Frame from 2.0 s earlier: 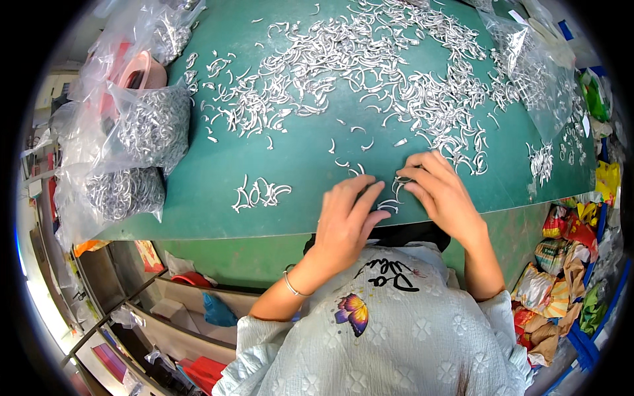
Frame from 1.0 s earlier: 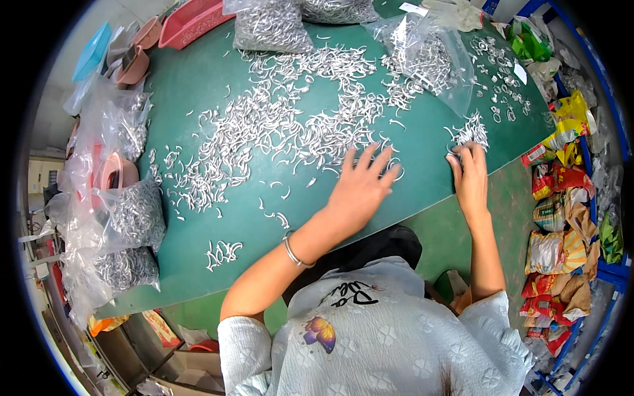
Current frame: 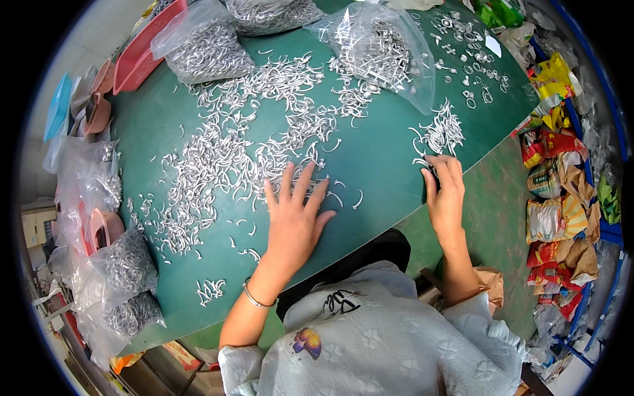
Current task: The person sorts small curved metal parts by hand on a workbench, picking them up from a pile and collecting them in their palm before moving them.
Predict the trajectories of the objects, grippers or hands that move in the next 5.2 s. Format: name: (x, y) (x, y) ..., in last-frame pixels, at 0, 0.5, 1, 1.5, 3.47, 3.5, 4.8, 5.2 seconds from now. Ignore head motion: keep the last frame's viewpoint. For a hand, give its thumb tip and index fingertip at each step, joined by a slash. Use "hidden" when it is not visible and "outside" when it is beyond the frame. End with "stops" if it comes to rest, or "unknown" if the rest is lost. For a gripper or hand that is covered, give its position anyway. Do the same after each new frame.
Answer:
small bunch of curved metal parts: (421, 161) (400, 178) (405, 175) (378, 214) hidden hidden hidden hidden
left hand: (324, 211)/(326, 181) (313, 208)/(315, 182) (382, 227)/(390, 204) (385, 223)/(408, 218) (255, 268)/(243, 257) (261, 263)/(249, 251) (260, 275)/(247, 263) (286, 248)/(283, 222)
right hand: (427, 170)/(431, 159) (412, 179)/(414, 171) (413, 179)/(415, 162) (383, 216)/(382, 208) (330, 199)/(323, 186) (324, 205)/(317, 192) (285, 256)/(279, 251) (378, 196)/(378, 191)

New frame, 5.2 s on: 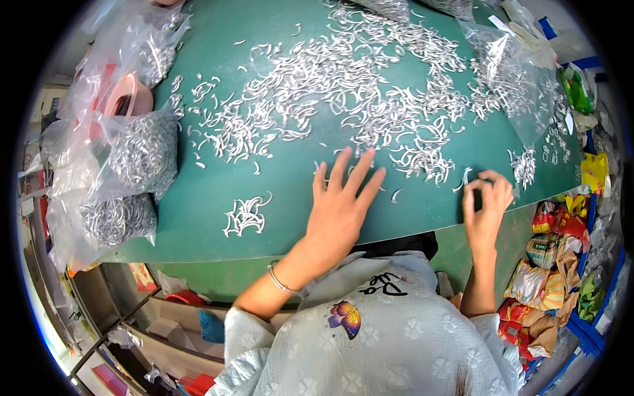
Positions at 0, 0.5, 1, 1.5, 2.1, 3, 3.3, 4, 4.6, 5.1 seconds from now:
curved metal part: hidden hidden hidden hidden hidden (481, 166) (481, 173) (310, 222) hidden hidden
left hand: (361, 201)/(379, 172) (394, 185)/(416, 162) (337, 170)/(356, 151) (362, 170)/(377, 153) (392, 205)/(411, 180) (408, 204)/(437, 189) (398, 201)/(420, 183) (300, 222)/(304, 211) (277, 203)/(275, 187) (410, 160)/(423, 139)
right hand: (464, 191)/(468, 187) (432, 146)/(431, 122) (449, 147)/(452, 134) (465, 162)/(470, 160) (442, 154)/(443, 148) (476, 174)/(487, 166) (481, 181)/(485, 177) (369, 209)/(372, 193) (431, 149)/(435, 147) (504, 159)/(505, 156)

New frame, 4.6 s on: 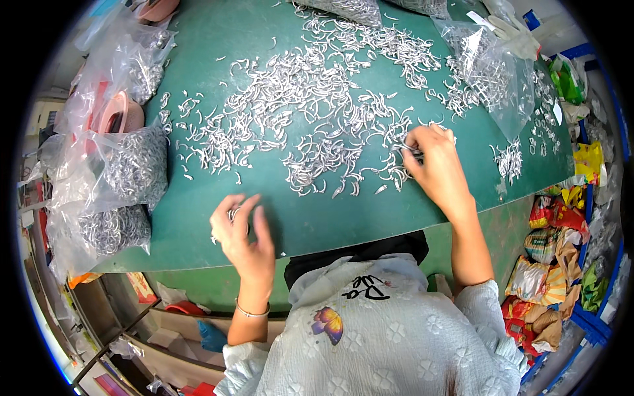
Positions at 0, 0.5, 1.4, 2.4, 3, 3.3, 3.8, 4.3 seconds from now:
handful of curved metal parts: hidden hidden hidden (428, 208) (424, 208) (420, 204) (412, 198) (407, 210)
curved metal part: hidden hidden hidden hidden hidden hidden (458, 170) (437, 172)
left hand: (259, 211)/(255, 196) (387, 162)/(398, 141) (392, 198)/(405, 181) (409, 218)/(423, 201) (420, 214)/(424, 204) (422, 188)/(425, 179) (404, 212)/(414, 200) (398, 218)/(405, 201)
right hand: (408, 150)/(412, 148) (487, 155)/(488, 151) (438, 196)/(441, 187) (448, 170)/(453, 157) (473, 181)/(480, 177) (457, 160)/(457, 141) (460, 180)/(465, 175) (437, 187)/(442, 180)

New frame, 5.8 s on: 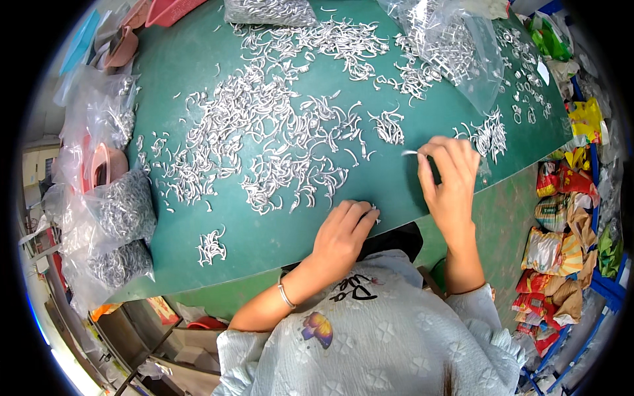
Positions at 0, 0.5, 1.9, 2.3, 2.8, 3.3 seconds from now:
handful of curved metal parts: (375, 213) (373, 215) (242, 236) hidden hidden hidden
left hand: (360, 229)/(375, 210) (359, 231)/(371, 215) (241, 246)/(241, 237) (217, 249)/(216, 241) (218, 248)/(213, 236) (247, 240)/(224, 224)
right hand: (423, 154)/(426, 149) (391, 181)/(399, 164) (440, 155)/(444, 151) (407, 171)/(414, 152) (418, 181)/(423, 171) (434, 171)/(437, 166)

